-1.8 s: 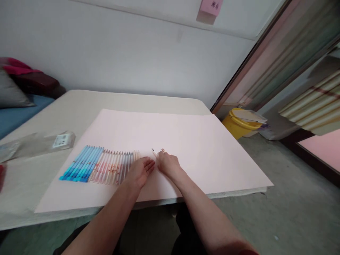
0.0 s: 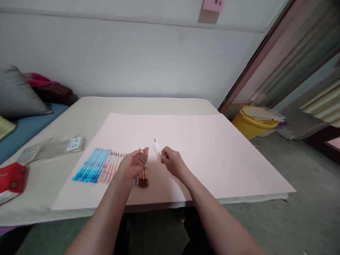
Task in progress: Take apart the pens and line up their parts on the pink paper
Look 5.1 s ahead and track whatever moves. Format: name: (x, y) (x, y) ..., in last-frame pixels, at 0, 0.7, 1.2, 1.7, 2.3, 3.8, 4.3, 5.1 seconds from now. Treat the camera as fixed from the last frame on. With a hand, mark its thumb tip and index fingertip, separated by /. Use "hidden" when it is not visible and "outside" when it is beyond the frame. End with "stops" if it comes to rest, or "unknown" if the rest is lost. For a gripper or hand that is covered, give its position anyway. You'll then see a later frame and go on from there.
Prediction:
white pen refill: (158, 148) (152, 158) (154, 156) (153, 157) (150, 155) (144, 154) hidden hidden
orange pen barrel with brown topper: (170, 153) (170, 153) (170, 153) (170, 153) (170, 154) (155, 159) stops
left hand: (142, 150)/(142, 147) (139, 149)/(139, 146) (154, 154)/(152, 154) (154, 155)/(152, 155) (146, 153)/(144, 153) (143, 150)/(141, 151) (146, 150)/(145, 151) (149, 150)/(148, 149)
right hand: (164, 157)/(162, 158) (159, 161)/(157, 163) (157, 159)/(155, 158) (157, 158)/(162, 161) (171, 150)/(171, 154) (160, 161)/(160, 165) (159, 161)/(159, 166) (158, 161)/(157, 163)

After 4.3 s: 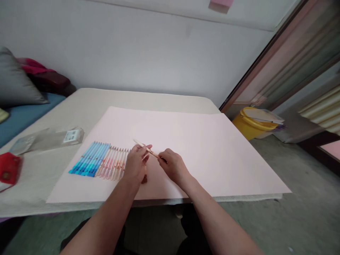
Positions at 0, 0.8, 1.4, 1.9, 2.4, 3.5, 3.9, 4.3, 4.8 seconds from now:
left hand: (148, 146)/(146, 146) (150, 145)/(149, 145) (147, 144)/(146, 144) (145, 143)/(143, 142) (144, 144)/(142, 141) (145, 142)/(142, 146) (145, 143)/(143, 146) (145, 143)/(143, 144) (138, 141)/(136, 143)

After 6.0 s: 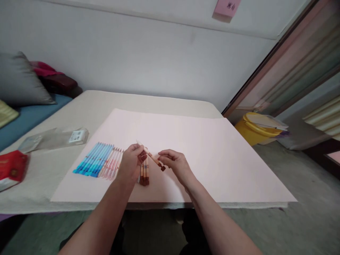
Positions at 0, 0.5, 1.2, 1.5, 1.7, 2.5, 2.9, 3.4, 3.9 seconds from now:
translucent pen tip section: (141, 146) (152, 154) (149, 155) stops
orange pen barrel with brown topper: (156, 161) (157, 173) (149, 173) stops
left hand: (144, 145)/(142, 147) (145, 148)/(143, 149) (152, 156)/(151, 155) (176, 184)/(173, 168) stops
right hand: (164, 155)/(160, 154) (156, 169)/(155, 160) (172, 157)/(174, 151) stops

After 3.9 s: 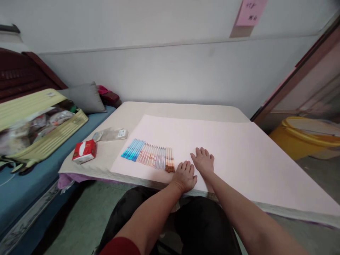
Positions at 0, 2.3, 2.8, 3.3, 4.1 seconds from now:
left hand: (197, 177)/(193, 165) (118, 159)/(121, 155) (119, 158)/(121, 155) (118, 157)/(118, 150) (119, 158)/(119, 151)

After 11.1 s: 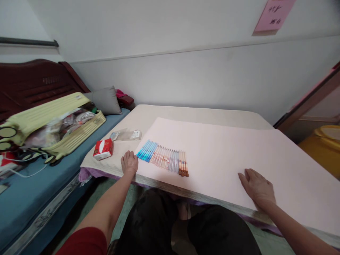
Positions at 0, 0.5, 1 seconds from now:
left hand: (134, 156)/(133, 152) (132, 154)/(130, 149) (109, 149)/(102, 143)

